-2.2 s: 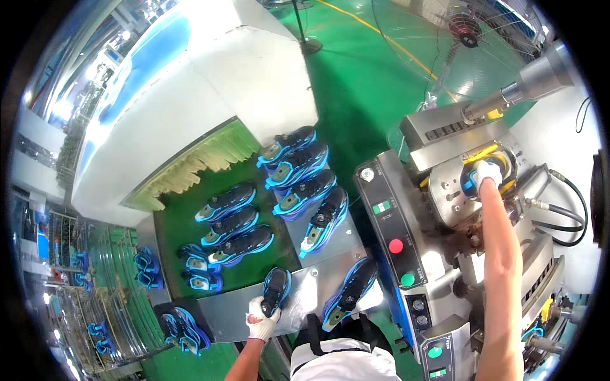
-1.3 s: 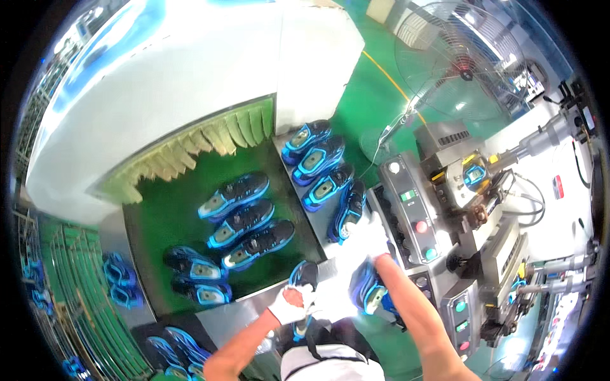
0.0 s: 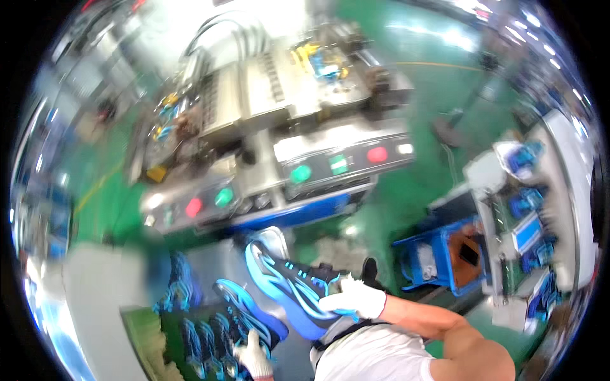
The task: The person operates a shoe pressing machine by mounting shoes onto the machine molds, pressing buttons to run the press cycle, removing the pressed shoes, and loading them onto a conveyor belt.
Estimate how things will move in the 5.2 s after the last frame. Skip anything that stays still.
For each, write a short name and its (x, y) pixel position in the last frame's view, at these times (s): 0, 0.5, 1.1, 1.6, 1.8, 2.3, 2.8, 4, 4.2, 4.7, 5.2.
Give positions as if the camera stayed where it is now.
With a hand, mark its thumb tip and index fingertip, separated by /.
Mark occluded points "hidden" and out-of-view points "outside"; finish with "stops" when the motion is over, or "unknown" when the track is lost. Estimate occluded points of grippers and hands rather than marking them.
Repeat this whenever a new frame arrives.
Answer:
black and blue sneaker: (250, 314) (452, 228) (490, 213) (494, 208) (496, 206) (497, 207) (500, 205) (494, 208) (495, 208) (496, 206) hidden
black and blue sneaker: (291, 289) (479, 262) (483, 291) (494, 280) (496, 279) (497, 277) (501, 272) (501, 277) (500, 277) (497, 277) hidden
left hand: (249, 333)/(239, 335) (439, 253)/(431, 230) (482, 225)/(480, 201) (482, 228)/(485, 204) (483, 225)/(488, 201) (485, 227)/(488, 200) (489, 224)/(492, 194) (478, 236)/(484, 201) (483, 225)/(490, 200) (487, 229)/(487, 199) (332, 292)/(328, 291)
right hand: (312, 308)/(319, 307) (492, 285)/(488, 283) (488, 295)/(494, 301) (490, 281)/(505, 291) (491, 278)/(506, 289) (498, 275)/(510, 288) (510, 267)/(515, 280) (497, 271)/(514, 283) (498, 273)/(513, 285) (489, 283)/(505, 294) (405, 259)/(408, 247)

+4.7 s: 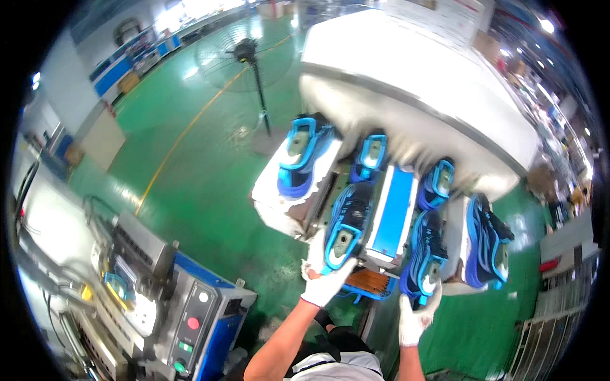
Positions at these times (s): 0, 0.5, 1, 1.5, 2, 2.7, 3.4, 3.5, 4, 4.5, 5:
black and blue sneaker: hidden (95, 372) (95, 372) (95, 372) (95, 372) (100, 368) hidden hidden outside outside outside
black and blue sneaker: hidden outside outside outside outside (156, 365) outside outside (114, 361) outside outside
left hand: (354, 261)/(328, 231) outside outside outside outside (120, 378)/(112, 380) unknown
right hand: (406, 296)/(439, 284) (313, 317)/(312, 300) (292, 345)/(291, 331) outside outside (181, 366)/(178, 358) (117, 380)/(115, 372) (106, 378)/(104, 374) (116, 358)/(115, 352) outside outside

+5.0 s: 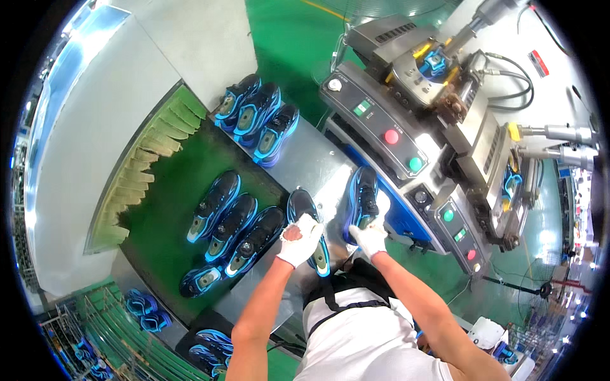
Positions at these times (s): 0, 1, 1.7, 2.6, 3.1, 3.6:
black and blue sneaker: (361, 203) (449, 338) outside hidden hidden hidden
black and blue sneaker: (307, 229) (445, 309) (480, 375) hidden hidden hidden
black and blue sneaker: (254, 241) (254, 241) (254, 241) (254, 241) (254, 241) (226, 234)
left hand: (323, 231)/(318, 229) (411, 305)/(414, 284) (465, 365)/(469, 355) unknown
right hand: (354, 230)/(377, 214) (434, 348)/(423, 351) outside unknown

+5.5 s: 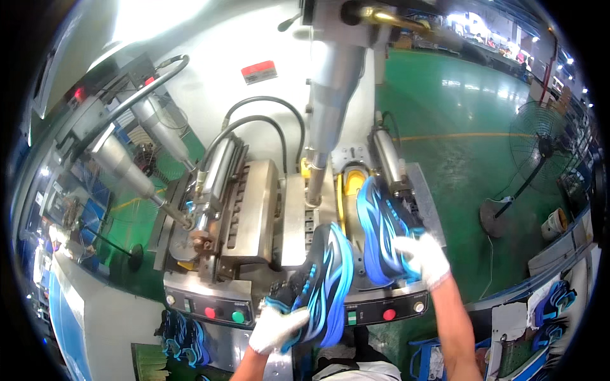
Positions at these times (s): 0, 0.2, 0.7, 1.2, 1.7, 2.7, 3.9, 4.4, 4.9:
black and blue sneaker: (202, 200) (202, 200) (202, 200) (202, 200) (202, 200) (202, 200) (159, 318) outside outside
black and blue sneaker: (315, 286) (279, 351) (256, 352) (255, 369) stops
black and blue sneaker: (389, 231) (378, 207) (388, 192) (348, 204) (348, 204) (348, 204) (348, 204) (348, 204) hidden
black and blue sneaker: outside outside outside outside outside (257, 309) (184, 247) (231, 217) (221, 209)
left hand: (310, 301)/(305, 285) (277, 372)/(268, 354) (274, 368)/(260, 372) outside outside (190, 292)/(184, 279) (180, 339)/(160, 332) outside outside
right hand: (397, 263)/(395, 261) (365, 206)/(370, 203) (372, 193)/(379, 178) (336, 326)/(327, 295) outside/(263, 365) (287, 343)/(275, 300) (194, 243)/(196, 241) (221, 210)/(226, 207) (204, 217)/(209, 209)

